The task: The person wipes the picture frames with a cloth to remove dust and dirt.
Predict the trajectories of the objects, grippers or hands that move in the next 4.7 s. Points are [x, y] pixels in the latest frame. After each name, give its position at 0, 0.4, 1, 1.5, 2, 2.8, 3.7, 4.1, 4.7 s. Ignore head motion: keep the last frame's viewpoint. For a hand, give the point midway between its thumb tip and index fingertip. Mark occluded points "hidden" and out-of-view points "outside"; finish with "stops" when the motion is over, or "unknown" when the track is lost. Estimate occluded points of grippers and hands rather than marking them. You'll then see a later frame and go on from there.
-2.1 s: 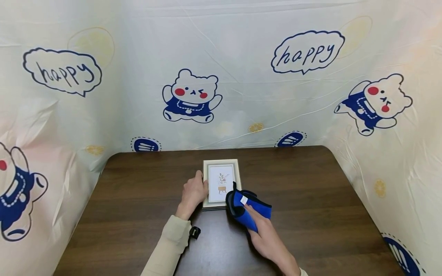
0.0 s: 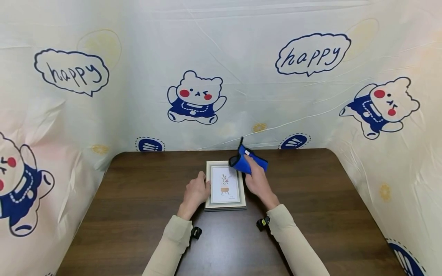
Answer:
blue cloth with black trim: [247, 162] [244, 167] [243, 168] [244, 172] [245, 178] [246, 184] [248, 202] [251, 212] [272, 190]
right hand: [240, 163] [234, 172] [234, 173] [235, 176] [237, 183] [238, 189] [241, 210] [244, 217] [269, 185]

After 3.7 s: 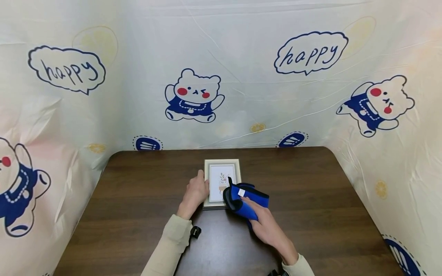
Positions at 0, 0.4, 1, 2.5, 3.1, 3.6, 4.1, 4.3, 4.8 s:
blue cloth with black trim: [246, 201] [249, 210] [270, 188] [246, 169] [246, 173] [247, 179] [247, 187] [247, 188] [248, 192]
right hand: [239, 208] [243, 215] [268, 183] [233, 176] [232, 181] [234, 187] [235, 194] [235, 196] [235, 201]

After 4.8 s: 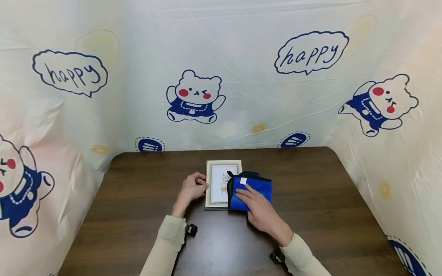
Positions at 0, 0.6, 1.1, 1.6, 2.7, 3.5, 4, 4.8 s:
blue cloth with black trim: [250, 192] [251, 197] [252, 199] [248, 186] [246, 156] [245, 168] [245, 171] [245, 182]
right hand: [237, 201] [238, 206] [241, 205] [243, 186] [237, 157] [234, 177] [234, 180] [233, 191]

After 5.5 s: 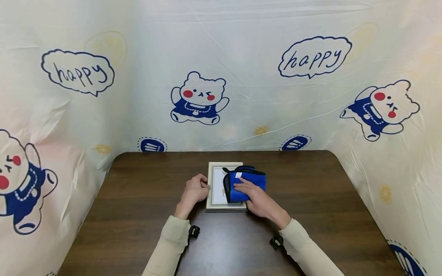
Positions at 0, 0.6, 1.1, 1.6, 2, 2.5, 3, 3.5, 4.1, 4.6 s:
blue cloth with black trim: [245, 186] [246, 195] [246, 201] [252, 188] [247, 169] [234, 153] [227, 162] [227, 170] [232, 170] [238, 171]
right hand: [234, 194] [236, 203] [236, 203] [244, 180] [242, 162] [230, 149] [213, 163] [211, 181] [214, 183] [220, 181]

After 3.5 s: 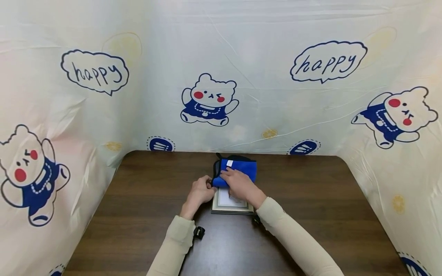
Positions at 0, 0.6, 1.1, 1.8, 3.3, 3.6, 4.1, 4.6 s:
blue cloth with black trim: [235, 172] [240, 173] [245, 174] [252, 173] [239, 173] [238, 175] [241, 177] [245, 178]
right hand: [218, 182] [221, 184] [227, 183] [236, 182] [219, 178] [219, 185] [220, 188] [224, 188]

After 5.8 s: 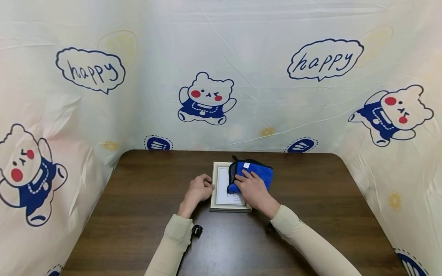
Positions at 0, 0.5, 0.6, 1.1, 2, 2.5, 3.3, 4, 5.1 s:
blue cloth with black trim: [251, 177] [252, 177] [252, 177] [254, 174] [239, 175] [237, 183] [239, 185] [242, 186] [251, 185]
right hand: [231, 186] [235, 186] [236, 186] [240, 180] [225, 179] [217, 192] [220, 199] [225, 199] [235, 196]

